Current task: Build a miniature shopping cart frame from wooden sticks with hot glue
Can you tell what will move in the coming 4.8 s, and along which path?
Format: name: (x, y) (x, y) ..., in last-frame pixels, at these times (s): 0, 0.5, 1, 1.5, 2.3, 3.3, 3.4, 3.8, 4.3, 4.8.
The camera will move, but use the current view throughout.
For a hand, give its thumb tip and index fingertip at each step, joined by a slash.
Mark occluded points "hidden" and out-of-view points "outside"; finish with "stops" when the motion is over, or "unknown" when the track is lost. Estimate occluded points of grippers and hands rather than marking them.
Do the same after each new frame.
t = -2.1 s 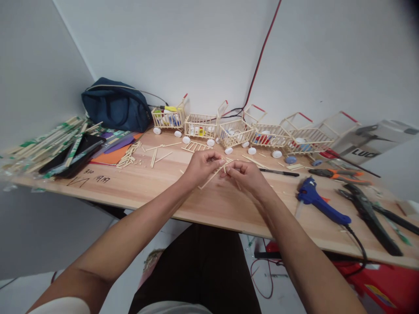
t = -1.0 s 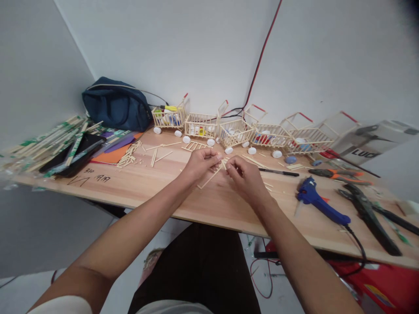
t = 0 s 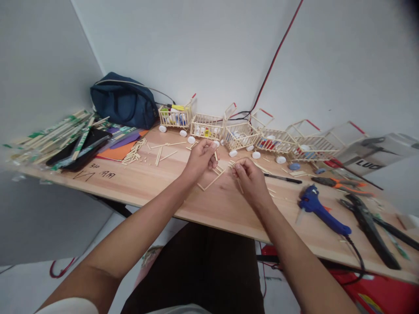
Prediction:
blue hot glue gun: (315, 205) (315, 205) (315, 205) (315, 205) (315, 205) (315, 205) (315, 205) (315, 205) (314, 203) (322, 155)
short wooden stick: (215, 155) (230, 156) (207, 145) (203, 140) (201, 140) (225, 153) (226, 153) (226, 141) (222, 148) (225, 149)
left hand: (219, 143)/(215, 150) (234, 149)/(226, 153) (210, 130)/(203, 141) (207, 130)/(198, 137) (204, 130)/(196, 136) (229, 152)/(226, 157) (229, 151)/(227, 155) (231, 144)/(226, 145) (225, 151)/(223, 152) (228, 150)/(226, 155)
right hand: (236, 165)/(235, 171) (229, 170)/(224, 161) (256, 156)/(249, 158) (251, 157)/(253, 142) (251, 156)/(249, 146) (245, 159)/(238, 164) (253, 157)/(249, 150) (322, 211)/(325, 198) (316, 215)/(315, 204) (315, 156)/(302, 161)

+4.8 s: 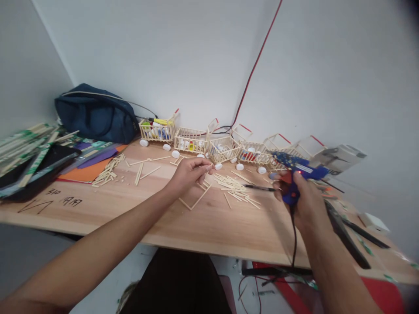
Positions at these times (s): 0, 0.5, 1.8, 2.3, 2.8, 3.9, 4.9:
blue hot glue gun: (298, 170) (248, 165) (241, 170) (241, 171) (241, 171) (241, 172) (246, 170)
short wooden stick: (211, 166) (205, 160) stops
left hand: (214, 167)/(212, 171) (206, 164)/(206, 164) (205, 164)/(207, 165) stops
right hand: (292, 171)/(281, 174) (246, 171)/(237, 179) (239, 177)/(235, 196) (238, 176)/(237, 198) (238, 176)/(238, 200) (238, 177)/(240, 200) (246, 177)/(236, 185)

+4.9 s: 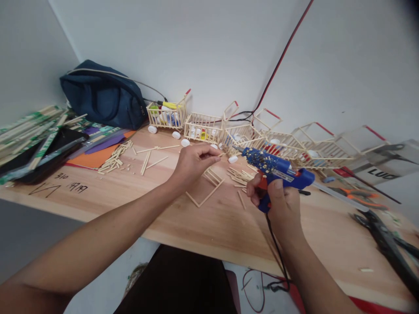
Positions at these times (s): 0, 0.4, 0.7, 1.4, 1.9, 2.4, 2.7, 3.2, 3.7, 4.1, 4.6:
blue hot glue gun: (274, 167) (280, 169) (276, 168) (261, 169) (259, 168) (266, 167) (267, 167) (267, 167) (267, 168) (287, 168) (277, 167)
short wooden stick: (221, 154) (222, 157) (218, 160) (215, 161) (218, 163) (221, 159) (221, 159) (220, 158) (220, 158) (219, 155) (217, 154)
left hand: (220, 158)/(221, 159) (222, 162)/(223, 161) (222, 165)/(219, 162) (221, 158)/(213, 156) (224, 161)/(218, 157) (226, 163)/(218, 161) (227, 162)/(219, 160) (226, 161)/(220, 158) (227, 161)/(220, 158) (224, 161)/(215, 154) (222, 160)/(214, 155)
right hand: (273, 177)/(256, 184) (279, 178)/(259, 184) (276, 175)/(257, 183) (261, 176)/(247, 191) (260, 174)/(247, 190) (268, 171)/(250, 186) (271, 171)/(251, 185) (271, 171)/(252, 186) (271, 172)/(251, 187) (290, 177)/(264, 183) (279, 175)/(259, 184)

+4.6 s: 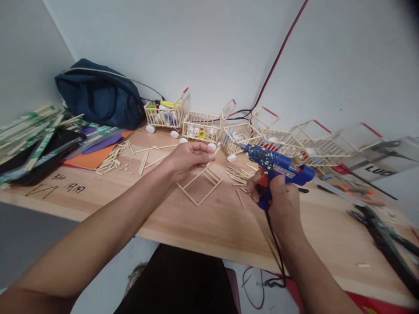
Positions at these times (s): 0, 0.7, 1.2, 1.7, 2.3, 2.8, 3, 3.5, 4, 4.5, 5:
blue hot glue gun: (275, 165) (263, 171) (255, 177) (254, 177) (254, 176) (255, 177) (254, 177) (255, 177) (255, 176) (256, 176) (261, 176)
left hand: (220, 159)/(212, 154) (211, 152)/(210, 149) (207, 150)/(208, 144) stops
right hand: (277, 173)/(257, 182) (263, 181)/(246, 189) (250, 189)/(240, 198) (245, 188)/(242, 199) (247, 185)/(247, 203) (246, 185)/(250, 203) (247, 185)/(251, 204) unknown

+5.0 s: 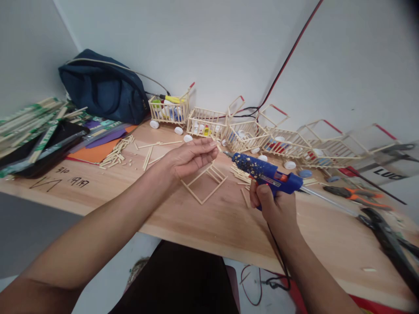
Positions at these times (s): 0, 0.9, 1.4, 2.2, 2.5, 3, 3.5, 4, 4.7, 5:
blue hot glue gun: (271, 175) (285, 174) (312, 170) (334, 218) stops
short wooden stick: (218, 147) (220, 153) (220, 155) (225, 154) (227, 157) (229, 156) (231, 163) (233, 161) (223, 172) (223, 172)
rectangular wooden stick frame with rungs: (204, 183) (204, 183) (204, 183) (204, 183) (204, 183) (204, 183) (204, 183) (209, 184) (217, 175) (217, 174)
left hand: (213, 147)/(213, 142) (219, 152)/(215, 148) (222, 153)/(217, 149) (231, 160)/(224, 156) (234, 165)/(226, 159) (236, 164)/(226, 158) (235, 166)/(228, 161) (199, 176)/(195, 179) (205, 166)/(208, 171) (207, 165)/(210, 170)

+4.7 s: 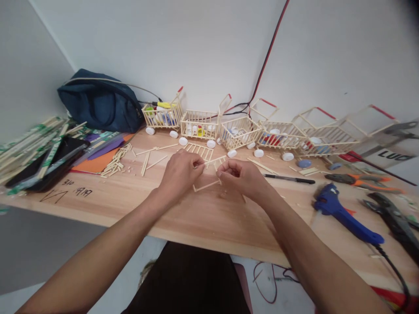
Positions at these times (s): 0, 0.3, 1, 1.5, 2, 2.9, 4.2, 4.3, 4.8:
short wooden stick: (217, 170) (217, 170) (216, 168) (216, 169) (217, 167) (222, 158) stops
rectangular wooden stick frame with rungs: (209, 174) (209, 172) (211, 173) (211, 173) (211, 172) (220, 158) stops
left hand: (199, 167)/(203, 171) (201, 165)/(205, 170) (203, 165)/(206, 170) (204, 165)/(207, 169) (204, 164)/(206, 169) (210, 159)/(217, 156) (212, 158)/(220, 165) (212, 157)/(220, 163) (214, 157)/(215, 167)
right hand: (220, 176)/(220, 178) (220, 174)/(220, 176) (220, 174)/(220, 176) (220, 173)/(220, 175) (221, 171)/(221, 173) (224, 160)/(225, 164) (227, 161)/(226, 164) stops

